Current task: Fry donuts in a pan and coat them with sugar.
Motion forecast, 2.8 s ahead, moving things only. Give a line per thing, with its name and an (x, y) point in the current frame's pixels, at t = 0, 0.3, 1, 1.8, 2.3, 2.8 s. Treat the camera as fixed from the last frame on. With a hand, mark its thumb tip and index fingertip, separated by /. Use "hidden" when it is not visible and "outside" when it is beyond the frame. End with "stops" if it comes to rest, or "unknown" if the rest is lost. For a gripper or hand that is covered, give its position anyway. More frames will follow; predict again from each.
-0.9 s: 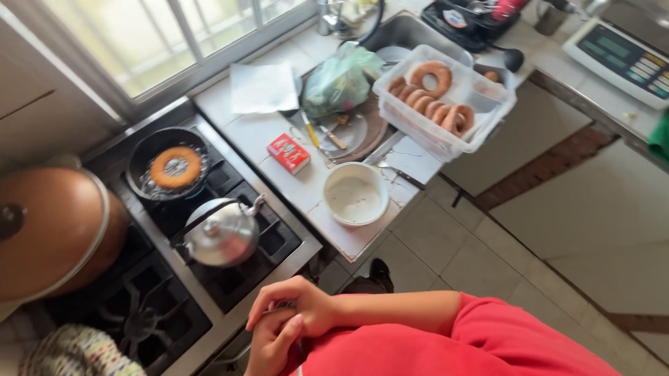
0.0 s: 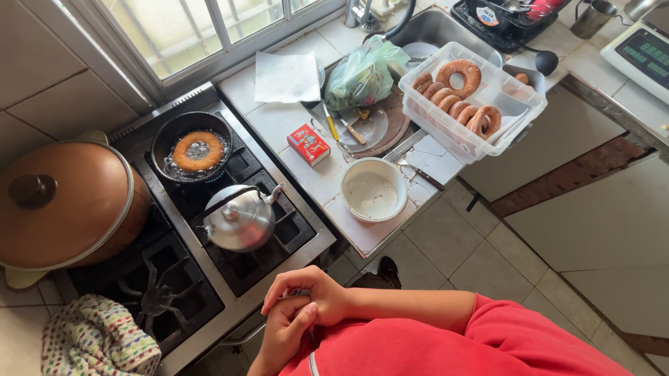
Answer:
metal kettle lid: (231, 214) (231, 214) (231, 214) (231, 214) (245, 207) (230, 181)
left hand: (311, 308)/(312, 322) (311, 309)/(312, 323) (326, 301)/(329, 313) (232, 225)/(219, 215) (240, 203)/(229, 181) (226, 191)/(216, 171)
right hand: (292, 319)/(271, 308) (293, 321)/(270, 309) (299, 315)/(282, 304) (296, 295)/(284, 255) (310, 295)/(301, 253) (310, 295)/(299, 258)

